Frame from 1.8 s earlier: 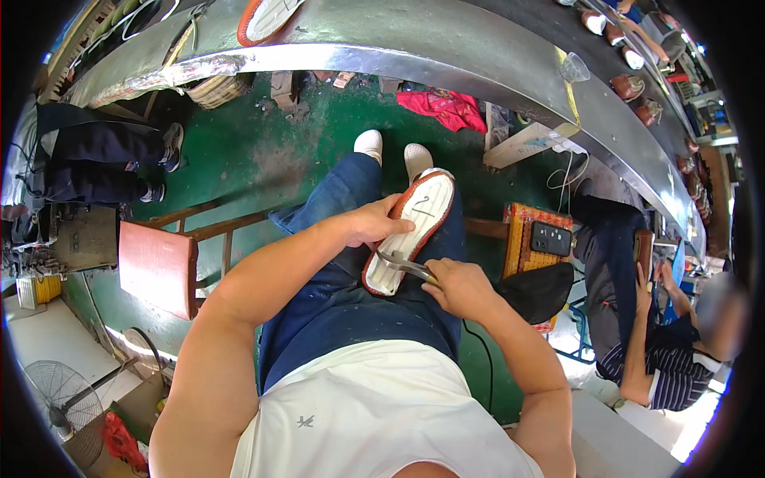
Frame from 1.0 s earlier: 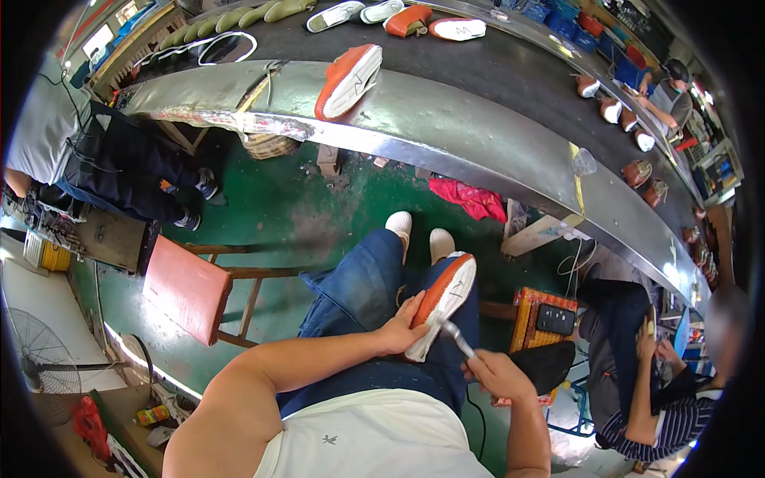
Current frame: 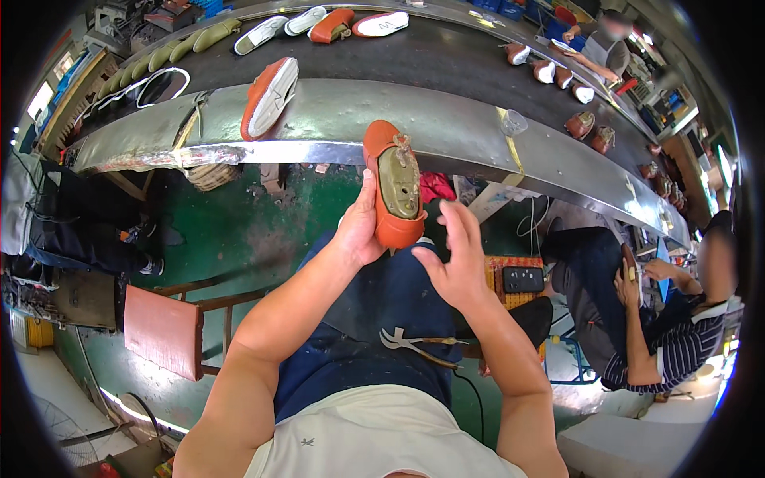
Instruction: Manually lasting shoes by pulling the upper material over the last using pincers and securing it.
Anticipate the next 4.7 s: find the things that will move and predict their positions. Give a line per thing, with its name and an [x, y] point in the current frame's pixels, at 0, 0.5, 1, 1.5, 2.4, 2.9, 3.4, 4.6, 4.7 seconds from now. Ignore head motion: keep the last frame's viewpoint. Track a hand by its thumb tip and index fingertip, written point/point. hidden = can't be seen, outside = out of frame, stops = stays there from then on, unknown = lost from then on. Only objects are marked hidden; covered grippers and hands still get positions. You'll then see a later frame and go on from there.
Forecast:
orange leather shoe on a last: [393, 185] [405, 168] [435, 100] [441, 117] [378, 166] [389, 116] [435, 25] [433, 68] [433, 68]
orange leather shoe on a last: [269, 99] [269, 99] [269, 99] [269, 99] [269, 99] [269, 99] [269, 99] [380, 310] [380, 310]
left hand: [364, 173]/[403, 174] [375, 160]/[416, 162] [403, 89]/[421, 81] [424, 79]/[434, 117] [355, 148]/[385, 146] [353, 134]/[386, 132] [428, 63]/[414, 52] [393, 314]/[387, 277] [404, 307]/[397, 274]
right hand: [418, 247]/[438, 208] [394, 239]/[443, 179] [411, 188]/[443, 110] [396, 175]/[451, 135] [402, 207]/[414, 176] [441, 177]/[449, 161] [456, 149]/[468, 135] [424, 366]/[427, 339] [427, 368]/[429, 342]

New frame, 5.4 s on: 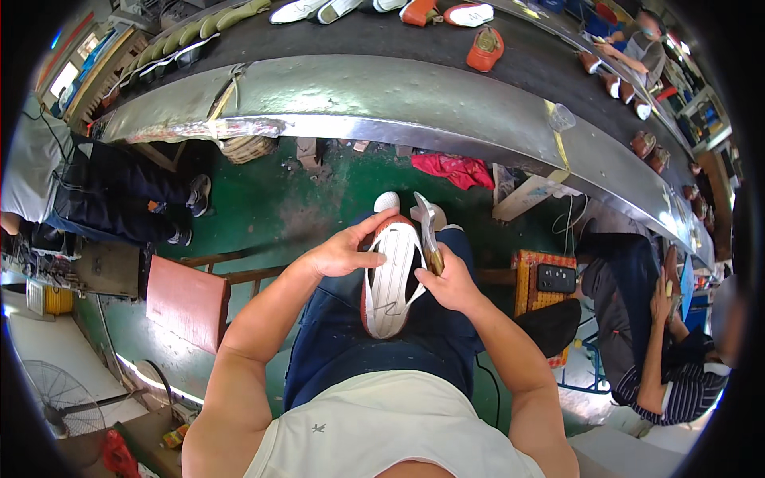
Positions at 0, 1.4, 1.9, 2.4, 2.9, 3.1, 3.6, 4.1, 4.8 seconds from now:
orange leather shoe on a last: [390, 275] [378, 279] [380, 280] [382, 274] [418, 285] [429, 290] [428, 292] [429, 288] [432, 287]
metal lasting pincers: [429, 235] [423, 261] [446, 271] [444, 230] [458, 281] [479, 299] [436, 308] [451, 297] [444, 299]
left hand: [387, 260]/[398, 209] [374, 242]/[380, 218] [382, 236]/[385, 215] [376, 253]/[366, 230] [394, 297]/[413, 261] [407, 308]/[421, 265] [405, 270]/[415, 275] [415, 281]/[420, 262] [411, 312]/[408, 281]
right hand: [415, 273]/[423, 251] [406, 286]/[410, 277] [430, 284]/[431, 289] [421, 260]/[429, 257] [437, 301]/[437, 295] [472, 319]/[473, 315] [452, 330]/[458, 317] [457, 316]/[465, 302] [456, 309]/[460, 307]

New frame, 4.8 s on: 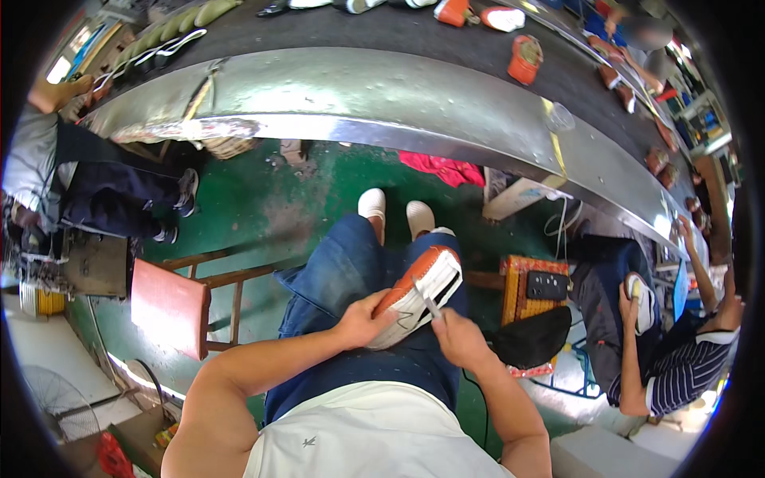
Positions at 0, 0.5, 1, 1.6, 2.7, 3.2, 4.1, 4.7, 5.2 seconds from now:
orange leather shoe on a last: [415, 296] [425, 276] [417, 293] [407, 290] [410, 296] [408, 295] [415, 298] [412, 289] [401, 261]
metal lasting pincers: [429, 304] [475, 309] [435, 318] [419, 308] [429, 279] [419, 336] [418, 346] [458, 305] [424, 329]
left hand: [393, 321]/[390, 289] [434, 271]/[424, 228] [392, 300]/[396, 292] [398, 270]/[408, 263] [425, 284]/[410, 269] [425, 289]/[413, 270] [402, 325]/[388, 279] [405, 305]/[397, 269] [366, 231]/[401, 235]
right hand: [438, 321]/[443, 318] [462, 329]/[458, 325] [448, 342]/[448, 316] [429, 325]/[439, 320] [450, 292]/[451, 302] [440, 352]/[447, 344] [438, 359]/[442, 364] [461, 315]/[450, 328] [428, 346]/[439, 329]

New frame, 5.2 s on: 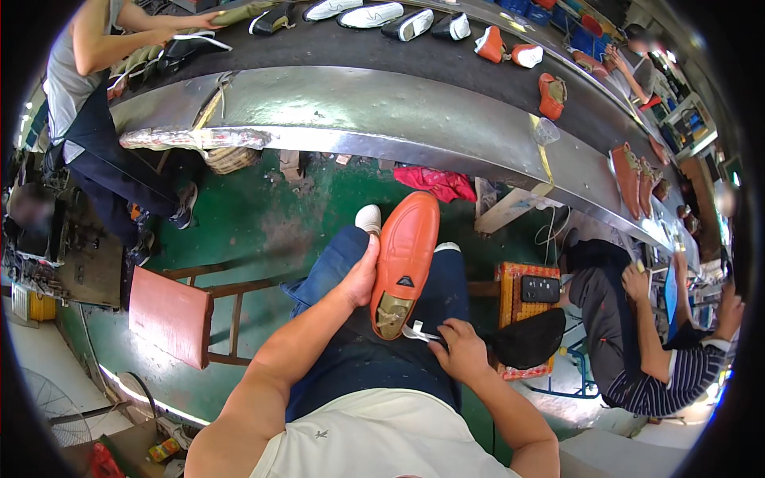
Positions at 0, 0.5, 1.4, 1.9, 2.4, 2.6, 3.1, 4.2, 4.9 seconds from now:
orange leather shoe on a last: [404, 264] [396, 263] [386, 260] [401, 287] [405, 296] [404, 267] [532, 97] [572, 114] [572, 114]
black shoe with white bottom: [369, 16] [369, 16] [369, 16] [369, 16] [369, 16] [369, 16] [369, 16] [414, 13] [357, 70]
black shoe with white bottom: [331, 8] [331, 8] [331, 8] [331, 8] [331, 8] [331, 8] [331, 8] [387, 2] [325, 57]
left hand: [371, 236]/[404, 240] [371, 258]/[393, 245] [373, 271]/[370, 236] [382, 250]/[409, 256] [390, 259]/[411, 267] [385, 243]/[397, 237] [412, 107]/[410, 103] [403, 17]/[381, 19] [318, 100]/[300, 89]
right hand: [432, 347]/[442, 330] [415, 326]/[423, 289] [436, 286]/[433, 249] [431, 290]/[424, 269] [436, 275]/[423, 281] [436, 300]/[439, 254] [555, 93]/[530, 95] [578, 155]/[582, 149] [553, 177]/[556, 174]

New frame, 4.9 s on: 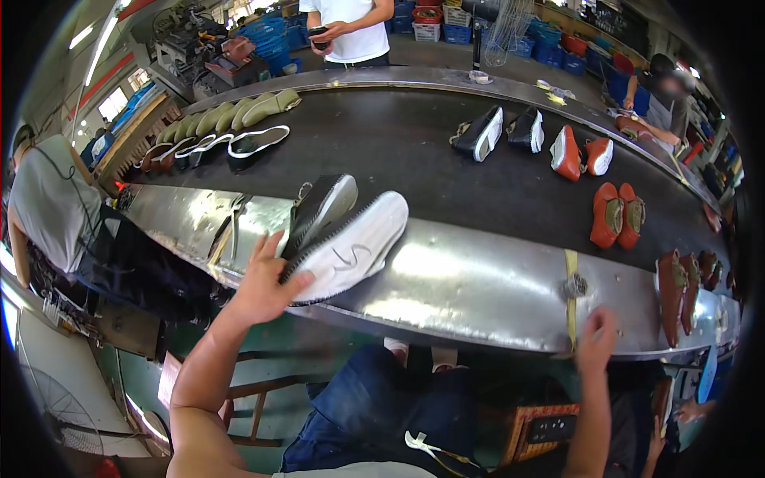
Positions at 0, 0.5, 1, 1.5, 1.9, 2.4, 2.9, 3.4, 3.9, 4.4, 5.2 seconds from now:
metal lasting pincers: [435, 452] [421, 456] [488, 411] [470, 406] [471, 413] [417, 440] [416, 434] [525, 397] [436, 367] [418, 436] [420, 430]
black shoe with white bottom: [347, 249] [341, 290] [388, 465] [384, 457] [383, 457] [352, 466] [343, 464] [362, 473] [362, 474] [350, 466] [349, 464]
black shoe with white bottom: [320, 213] [304, 244] stops
left hand: [310, 277]/[295, 256] [360, 285]/[334, 242] [386, 470]/[380, 434] [389, 434]/[385, 430] [430, 444]/[439, 418] [367, 438]/[371, 399] [352, 431]/[360, 397] [380, 462]/[392, 430] [381, 452]/[393, 423] [364, 431]/[376, 410] [362, 432]/[368, 406]
right hand: [582, 328]/[587, 324] outside/[434, 476] [454, 450]/[462, 441] [438, 451]/[451, 437] [448, 453]/[452, 444] outside/[389, 476] outside/[379, 473] [466, 469]/[458, 458] [395, 427]/[412, 410] outside/[385, 476] [389, 474]/[385, 471]

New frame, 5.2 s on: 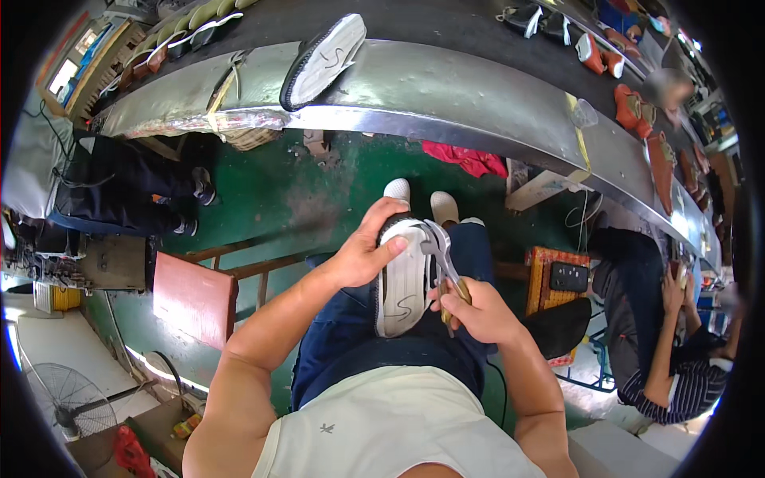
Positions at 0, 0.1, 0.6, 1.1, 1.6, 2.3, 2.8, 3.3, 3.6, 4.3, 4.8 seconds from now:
metal lasting pincers: [446, 268] [446, 267] [431, 253] [422, 253] [426, 252] [423, 183] [406, 179] [423, 244] [420, 239] [413, 219] [487, 270]
black shoe with white bottom: [404, 276] [404, 278] [397, 274] [395, 269] [400, 268] [398, 263] [388, 254] [393, 260] [395, 261] [395, 259] [437, 286]
left hand: [404, 243]/[407, 211] [406, 243]/[409, 212] [394, 229]/[402, 206] [388, 231]/[396, 205] [394, 231]/[399, 202] [392, 214]/[394, 198] [388, 215]/[385, 192] [383, 220]/[391, 196] [384, 224]/[392, 199] [386, 222]/[389, 196] [424, 316]/[445, 293]
right hand: [445, 293]/[435, 296] [448, 300]/[443, 295] [430, 275]/[430, 282] [430, 277]/[438, 270] [430, 275]/[434, 264] [411, 219]/[420, 200] [405, 207]/[407, 193] [428, 271]/[427, 268] [425, 264]/[430, 255] [424, 246]/[430, 243] [456, 293]/[466, 273]

